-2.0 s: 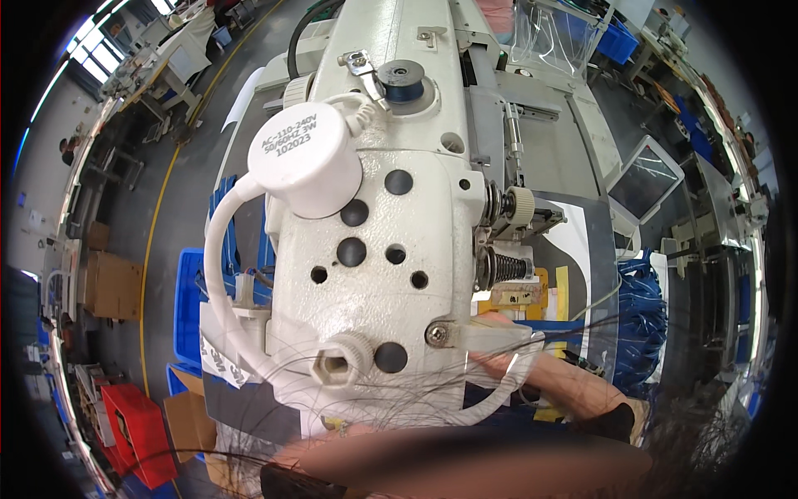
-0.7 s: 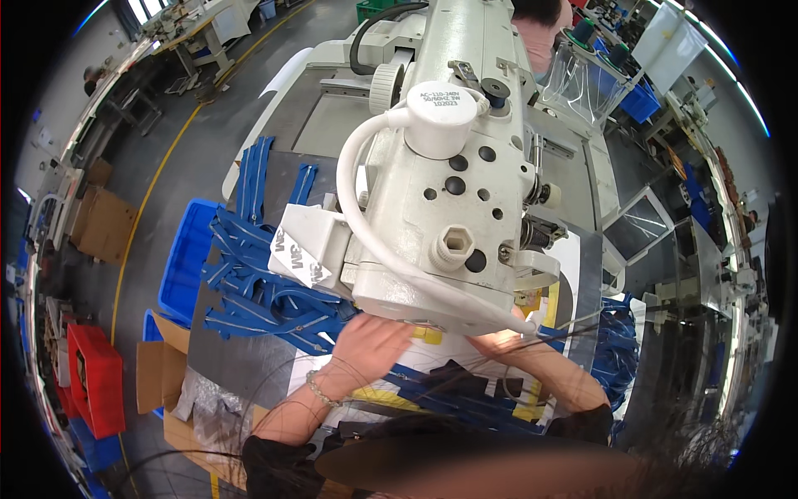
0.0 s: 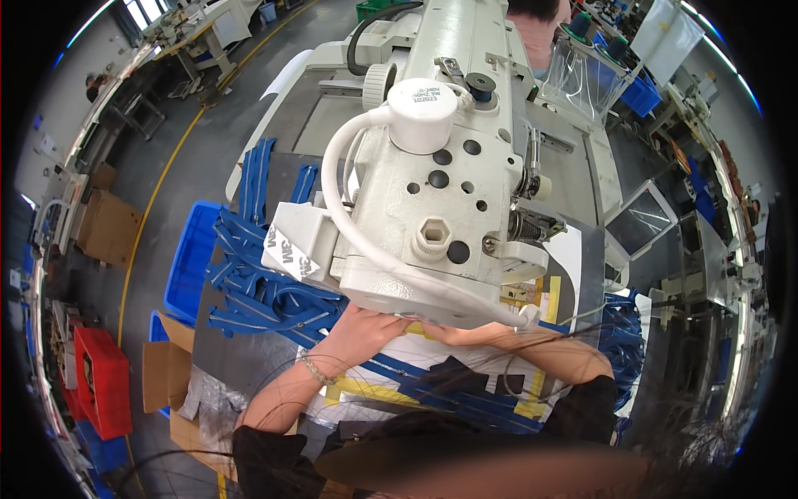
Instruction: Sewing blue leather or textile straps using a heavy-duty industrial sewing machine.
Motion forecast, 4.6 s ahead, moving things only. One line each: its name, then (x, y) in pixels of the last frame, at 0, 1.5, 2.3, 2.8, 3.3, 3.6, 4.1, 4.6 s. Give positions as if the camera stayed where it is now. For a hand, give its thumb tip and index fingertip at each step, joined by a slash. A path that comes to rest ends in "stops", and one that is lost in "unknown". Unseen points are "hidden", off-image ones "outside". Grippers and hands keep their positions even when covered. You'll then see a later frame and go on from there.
blue zipper strip: (544, 327) (540, 329) (538, 330) (540, 327) (505, 322) (503, 319) (497, 314) (496, 314)
left hand: (397, 328)/(412, 315) (395, 337)/(402, 321) (395, 335)/(395, 316) (395, 335)/(402, 323) (391, 333)/(401, 320) (389, 332)/(399, 320) stops
right hand: (441, 311)/(421, 302) (447, 336)/(438, 326) (442, 344)/(434, 330) (445, 339)/(440, 325) (456, 338)/(445, 327) (451, 338)/(443, 321) (449, 335)/(441, 329) (444, 336)/(437, 329)

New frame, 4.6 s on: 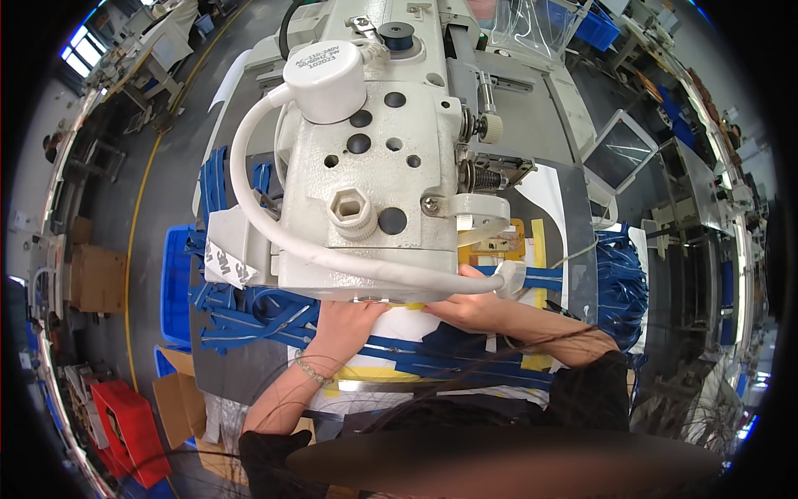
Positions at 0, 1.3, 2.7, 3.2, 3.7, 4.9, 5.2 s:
blue zipper strip: (484, 272) (489, 255) (516, 296) (508, 298) (524, 302) (400, 350) (399, 351)
black thread snips: hidden hidden hidden hidden (458, 296) (567, 320) (567, 320)
left hand: (385, 310)/(383, 293) (364, 287)/(366, 264) (392, 316)/(381, 295) (400, 313)/(387, 291) (411, 325)/(406, 303) (401, 320)/(388, 310) (398, 318)/(390, 309)
right hand: (434, 306)/(425, 300) (433, 294)/(422, 267) (445, 289)/(429, 274) (434, 298)/(423, 288) (454, 291)/(442, 292) (433, 402)/(395, 376) (433, 399)/(395, 374)

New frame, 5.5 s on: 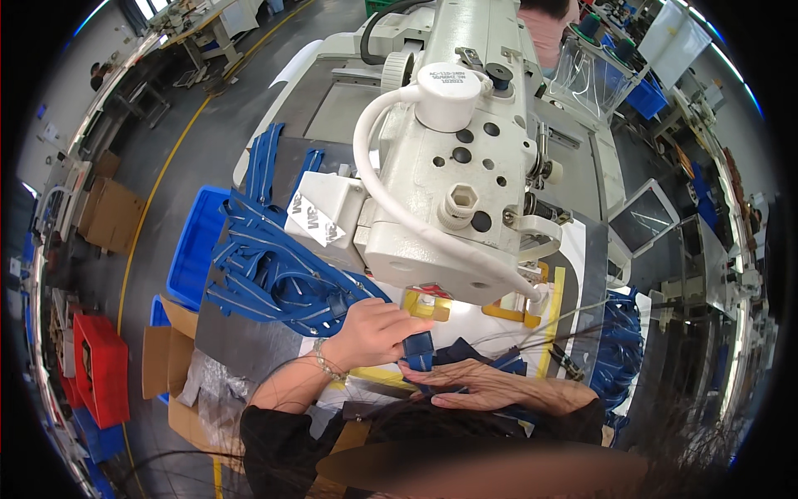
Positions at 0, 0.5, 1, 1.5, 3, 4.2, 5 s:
blue zipper strip: (419, 352) (419, 346) (214, 293) hidden hidden hidden hidden
small navy fabric tab: hidden hidden hidden hidden (465, 367) (445, 337) (443, 348)
left hand: (410, 337)/(429, 323) (402, 336)/(430, 321) (225, 249)/(176, 229) (347, 349)/(342, 317) (460, 393)/(477, 356) (439, 341)/(431, 338) (441, 349)/(435, 349)
right hand: (434, 403)/(405, 371) (436, 393)/(411, 374) (448, 396)/(431, 394) (474, 401)/(484, 376) (466, 382)/(465, 384) (454, 347)/(451, 348) (447, 364)/(446, 357)

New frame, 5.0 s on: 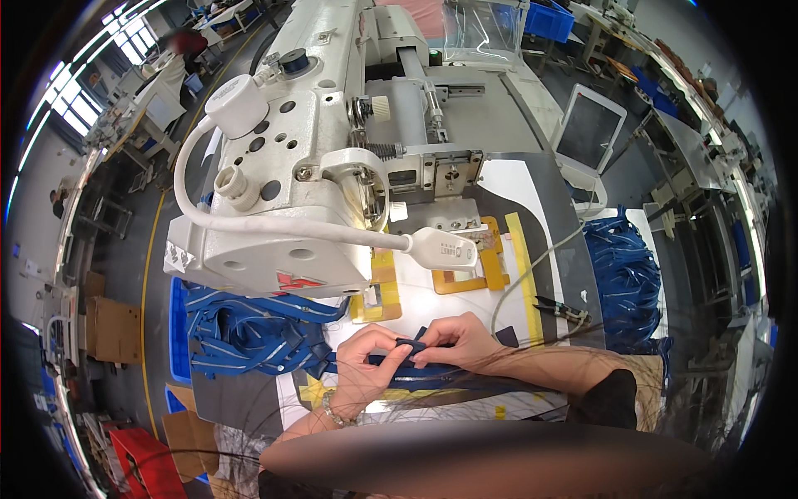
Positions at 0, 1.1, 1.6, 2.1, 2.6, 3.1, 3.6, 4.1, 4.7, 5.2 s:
right hand: (422, 360)/(420, 354) (421, 352)/(424, 352) (421, 353)/(426, 351) (422, 353)/(429, 352) (420, 353)/(426, 352) (426, 353)/(427, 348) (425, 353)/(433, 348) (419, 350)/(430, 351) (417, 342)/(426, 345) (413, 348)/(425, 349)

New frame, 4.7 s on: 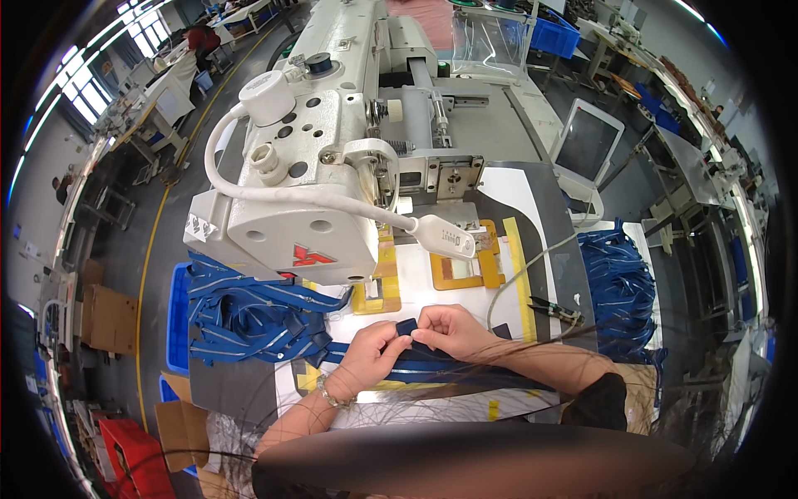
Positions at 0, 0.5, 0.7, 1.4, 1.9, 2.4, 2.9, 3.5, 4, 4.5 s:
blue zipper strip: (461, 377) (461, 377) (461, 377) (461, 377) (461, 377) (461, 377) (461, 377) (461, 377) (469, 377) (454, 406)
small navy fabric tab: (407, 327) (407, 331) (407, 332) (375, 289) stops
left hand: (410, 341)/(396, 348) (403, 331)/(394, 342) (403, 331)/(391, 341) (320, 297)/(317, 291) (380, 339)/(383, 309) (379, 335)/(379, 302) (362, 328)/(361, 310) (345, 322)/(343, 311) (388, 385)/(389, 371) (376, 377)/(372, 372)
right hand: (415, 336)/(423, 340) (411, 341)/(422, 344) (409, 343)/(423, 345) (379, 287)/(392, 295) (376, 284)/(387, 292) (385, 293)/(398, 291) (415, 312)/(391, 294) (410, 317)/(389, 299) (478, 369)/(470, 344) (455, 397)/(435, 362)

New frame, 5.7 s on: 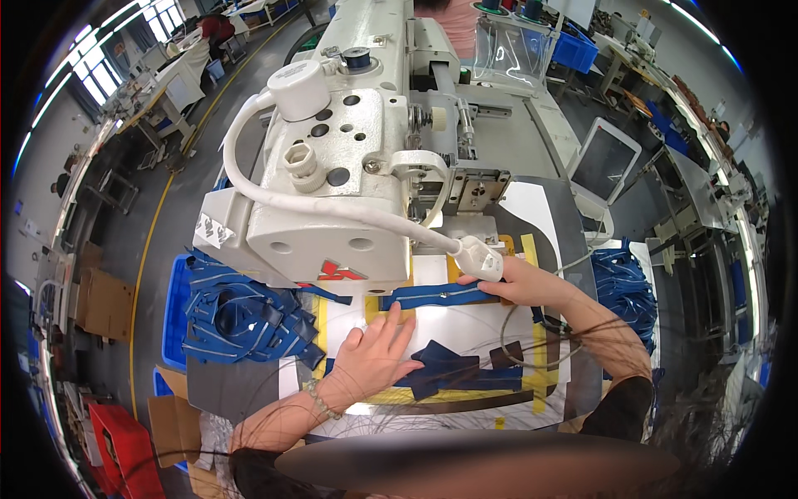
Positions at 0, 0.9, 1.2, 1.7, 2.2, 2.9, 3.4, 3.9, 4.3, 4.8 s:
blue zipper strip: (464, 293) (464, 294) (458, 296) (470, 301) (510, 296) stops
left hand: (417, 365)/(409, 320) (414, 383)/(418, 350) (406, 390)/(416, 367) (419, 387)/(417, 341) (421, 390)/(413, 346) (422, 387)/(417, 341) (418, 389)/(414, 348) (421, 391)/(421, 344) (419, 389)/(413, 348) (419, 388)/(408, 341)
right hand: (482, 290)/(467, 280) (407, 248)/(411, 212) (419, 289)/(415, 270) (451, 313)/(431, 306) (453, 325)/(433, 312) (454, 329)/(436, 316) (450, 331)/(433, 313) (452, 328)/(433, 312) (450, 330)/(433, 316) (457, 326)/(437, 312)

